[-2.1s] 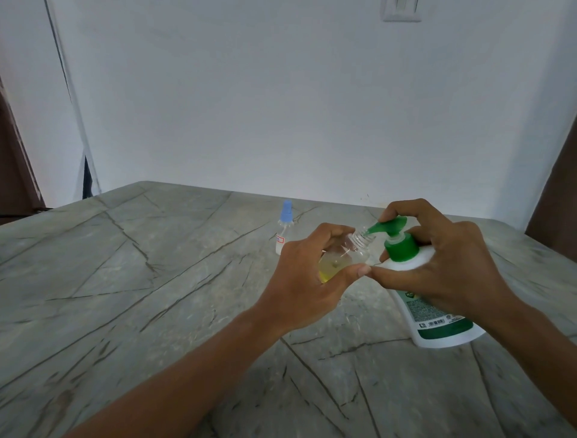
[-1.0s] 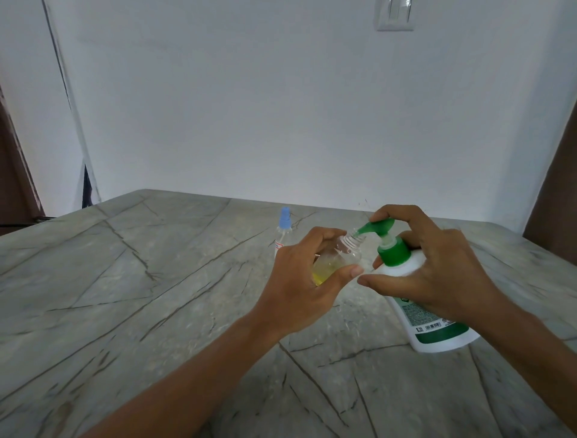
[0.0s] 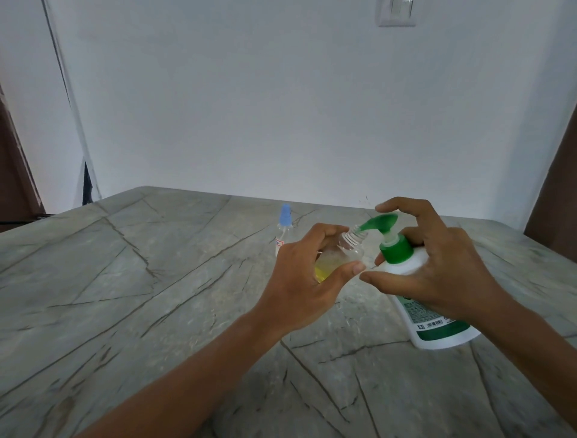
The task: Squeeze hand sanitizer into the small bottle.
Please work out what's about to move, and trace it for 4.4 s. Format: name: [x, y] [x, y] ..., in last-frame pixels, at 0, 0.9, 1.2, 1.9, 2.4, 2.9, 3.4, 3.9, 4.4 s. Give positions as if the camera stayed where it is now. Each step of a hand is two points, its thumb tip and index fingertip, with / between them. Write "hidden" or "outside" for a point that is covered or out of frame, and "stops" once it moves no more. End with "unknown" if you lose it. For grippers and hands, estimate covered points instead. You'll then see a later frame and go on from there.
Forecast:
right hand: [363, 282]/[377, 210] [362, 283]/[377, 213] [362, 279]/[379, 219] [361, 281]/[372, 219] [365, 283]/[380, 206] [365, 274]/[380, 222] [363, 278]/[374, 217] [362, 275]/[372, 218] [363, 277]/[375, 222]

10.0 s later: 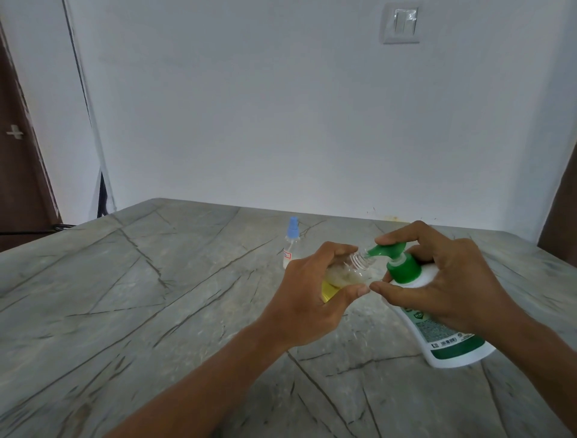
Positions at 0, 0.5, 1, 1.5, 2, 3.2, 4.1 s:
right hand: [375, 291]/[378, 243] [372, 292]/[373, 233] [373, 289]/[374, 238] [373, 293]/[375, 235] [372, 294]/[371, 226] [374, 292]/[375, 234] [373, 293]/[379, 238]

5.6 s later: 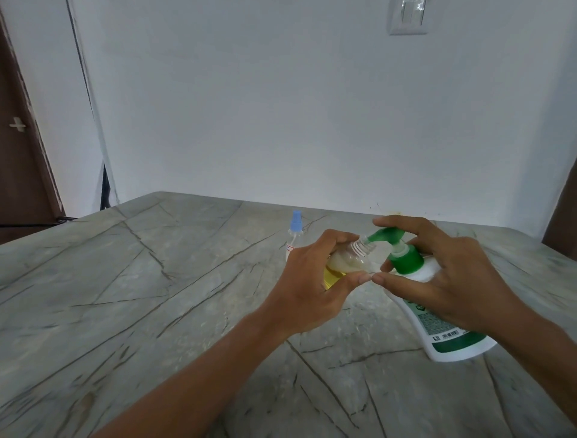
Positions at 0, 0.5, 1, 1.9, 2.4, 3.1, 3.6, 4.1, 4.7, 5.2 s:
right hand: [374, 282]/[373, 220] [380, 285]/[382, 238] [376, 284]/[379, 226] [374, 285]/[382, 224] [377, 283]/[384, 235] [377, 286]/[384, 229] [380, 281]/[383, 227] [379, 284]/[387, 233] [379, 286]/[386, 226] [383, 279]/[391, 228]

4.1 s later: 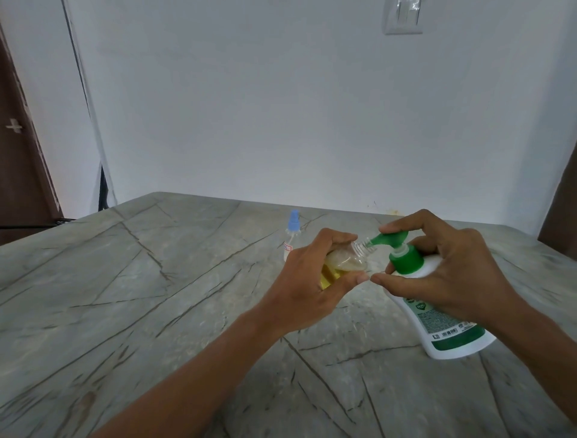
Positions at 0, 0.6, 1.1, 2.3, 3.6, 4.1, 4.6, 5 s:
right hand: [375, 282]/[383, 232] [374, 283]/[382, 224] [378, 277]/[386, 226] [371, 276]/[381, 221] [373, 277]/[381, 225] [371, 277]/[380, 215] [373, 277]/[381, 227] [372, 272]/[380, 225]

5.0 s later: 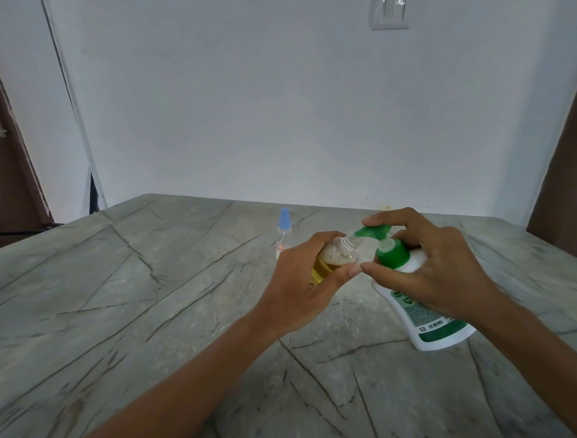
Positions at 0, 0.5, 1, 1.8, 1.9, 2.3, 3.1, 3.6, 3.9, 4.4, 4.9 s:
right hand: [360, 268]/[367, 220] [361, 287]/[363, 218] [362, 277]/[369, 227] [362, 279]/[369, 226] [363, 281]/[368, 229] [355, 279]/[361, 210] [361, 282]/[366, 219] [358, 282]/[366, 219] [358, 282]/[364, 221] [359, 283]/[365, 217] [356, 282]/[362, 211]

